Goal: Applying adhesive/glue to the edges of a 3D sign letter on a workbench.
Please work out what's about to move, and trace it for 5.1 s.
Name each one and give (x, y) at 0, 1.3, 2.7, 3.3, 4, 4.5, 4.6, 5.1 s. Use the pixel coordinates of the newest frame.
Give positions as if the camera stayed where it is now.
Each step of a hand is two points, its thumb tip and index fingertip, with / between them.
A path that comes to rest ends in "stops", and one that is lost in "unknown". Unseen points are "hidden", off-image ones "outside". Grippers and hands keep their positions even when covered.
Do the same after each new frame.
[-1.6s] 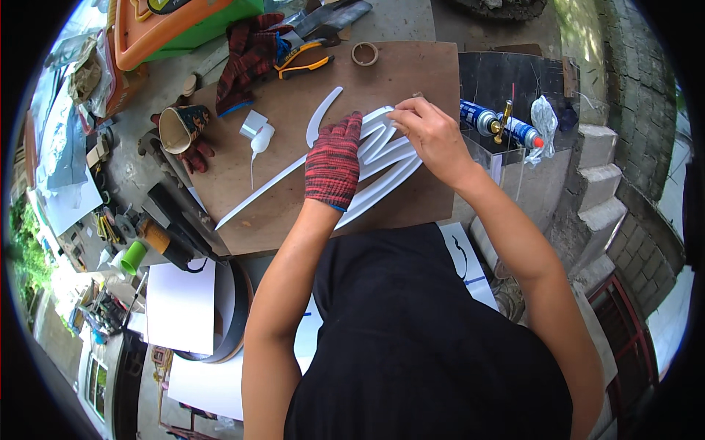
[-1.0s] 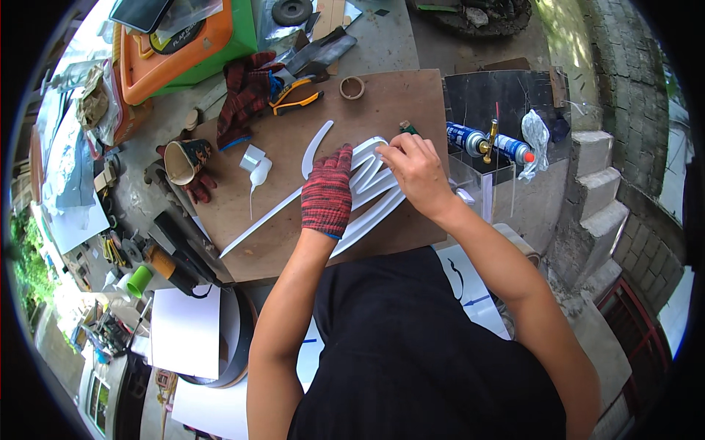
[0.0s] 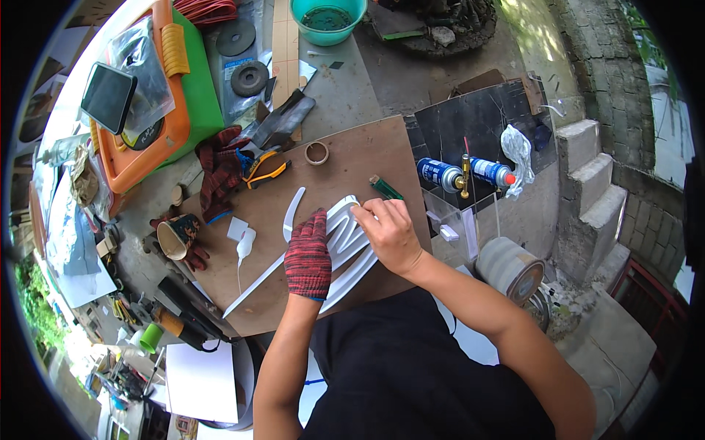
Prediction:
white 3D sign letter with edge strip: (347, 246) (340, 236) (340, 233) (346, 233) (344, 240) stops
yellow pencil: hidden hidden hidden (384, 184) (360, 161) stops
left hand: (317, 240)/(321, 212) (310, 216)/(316, 190) (319, 211)/(320, 190) (312, 220)/(317, 196) (312, 237)/(315, 205) (319, 233)/(321, 207) stops
right hand: (362, 221)/(357, 208) (347, 221)/(342, 217) (350, 224)/(344, 222) (385, 178)/(385, 174) (359, 159)/(368, 145) (347, 196)/(356, 181) (343, 200)/(352, 184) (338, 205)/(348, 186)

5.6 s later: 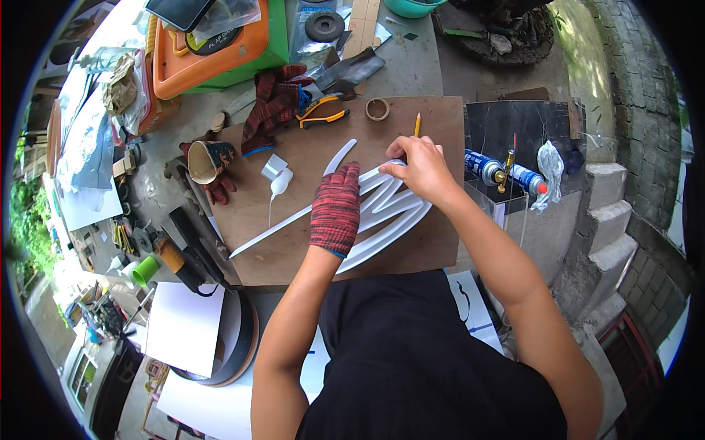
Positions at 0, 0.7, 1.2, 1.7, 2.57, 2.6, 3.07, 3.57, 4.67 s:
left hand: (351, 194)/(357, 166) (324, 208)/(334, 182) (354, 195)/(359, 172) (361, 189)/(362, 172) (359, 192)/(360, 173) (359, 192)/(360, 172) (366, 183)/(359, 166) (362, 177)/(359, 169) (354, 182)/(352, 172)

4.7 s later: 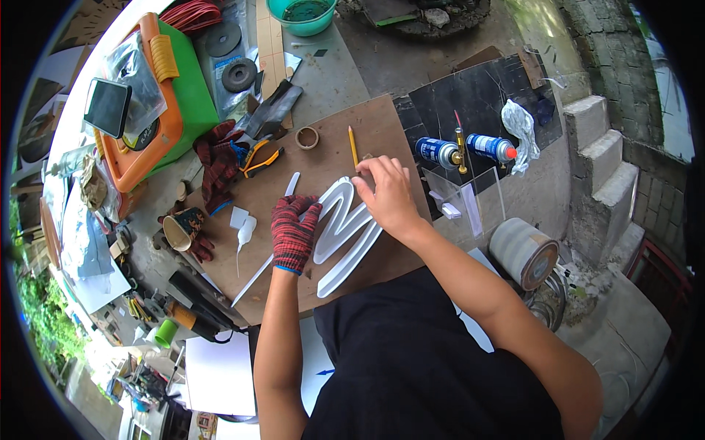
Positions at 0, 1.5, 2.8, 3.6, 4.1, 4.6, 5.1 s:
yellow pencil: (354, 147) (353, 185) (350, 187) (349, 184) (345, 193) hidden hidden
left hand: (316, 208)/(312, 198) (324, 210)/(321, 200) (319, 205)/(315, 197) (322, 200)/(318, 192) (324, 191)/(317, 186) (324, 186)/(316, 181) (321, 183)/(313, 177)
right hand: (353, 184)/(360, 169) (360, 199)/(354, 188) (356, 199)/(350, 190) (358, 193)/(352, 186) (357, 187)/(351, 184) (354, 198)/(348, 196) (345, 205)/(341, 205)

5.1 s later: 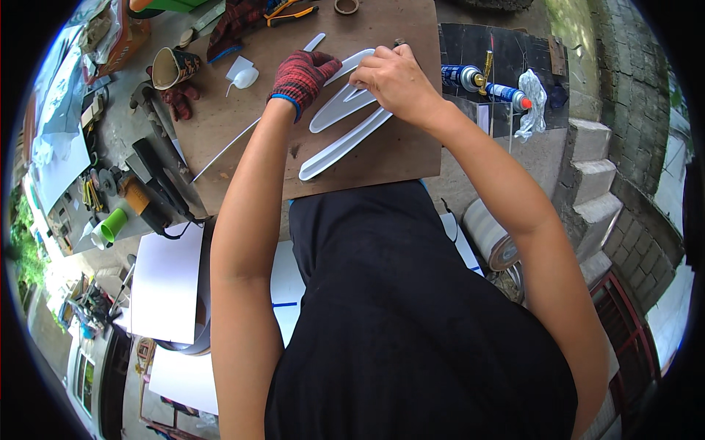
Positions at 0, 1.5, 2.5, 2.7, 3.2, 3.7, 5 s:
small white glue bottle with long nozzle: (246, 78) (246, 78) (234, 67) (300, 13) (419, 47) (394, 54) (384, 41)
left hand: (338, 63)/(329, 61) (342, 64)/(331, 63) (338, 55)/(324, 35) (347, 68)/(338, 67) stops
right hand: (361, 83)/(357, 82) (374, 49)/(392, 31) (251, 74)/(232, 64) (316, 29)/(288, 13) (440, 51)/(420, 34) (415, 54)/(394, 44) (407, 43)/(384, 32)

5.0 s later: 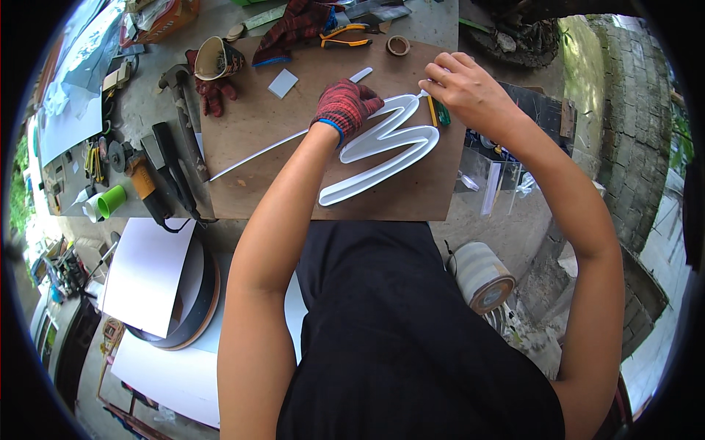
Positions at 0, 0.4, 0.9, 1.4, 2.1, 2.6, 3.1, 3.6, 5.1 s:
small white glue bottle with long nozzle: (427, 90) (429, 87) (486, 63) (439, 66) stops
right hand: (445, 95)/(427, 80) (446, 91)/(431, 79) (490, 72)/(476, 50) (430, 71)/(436, 57) (395, 130)/(412, 129) (389, 127)/(407, 124) (388, 140)/(391, 131) (391, 149)/(383, 138) (387, 142)/(385, 138)

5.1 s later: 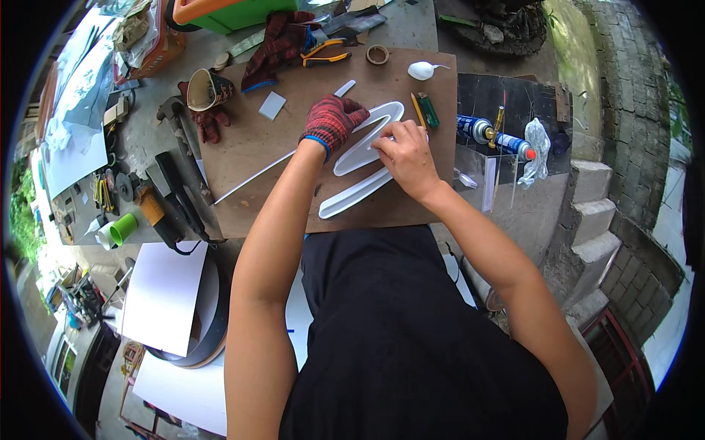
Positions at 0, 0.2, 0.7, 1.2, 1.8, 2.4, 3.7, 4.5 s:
left hand: (367, 114)/(356, 110) (366, 115)/(356, 111) (366, 115)/(356, 113) (366, 115)/(356, 113) (364, 114)/(354, 110) (365, 114)/(355, 110) (349, 129)/(345, 122) (350, 136)/(348, 127)

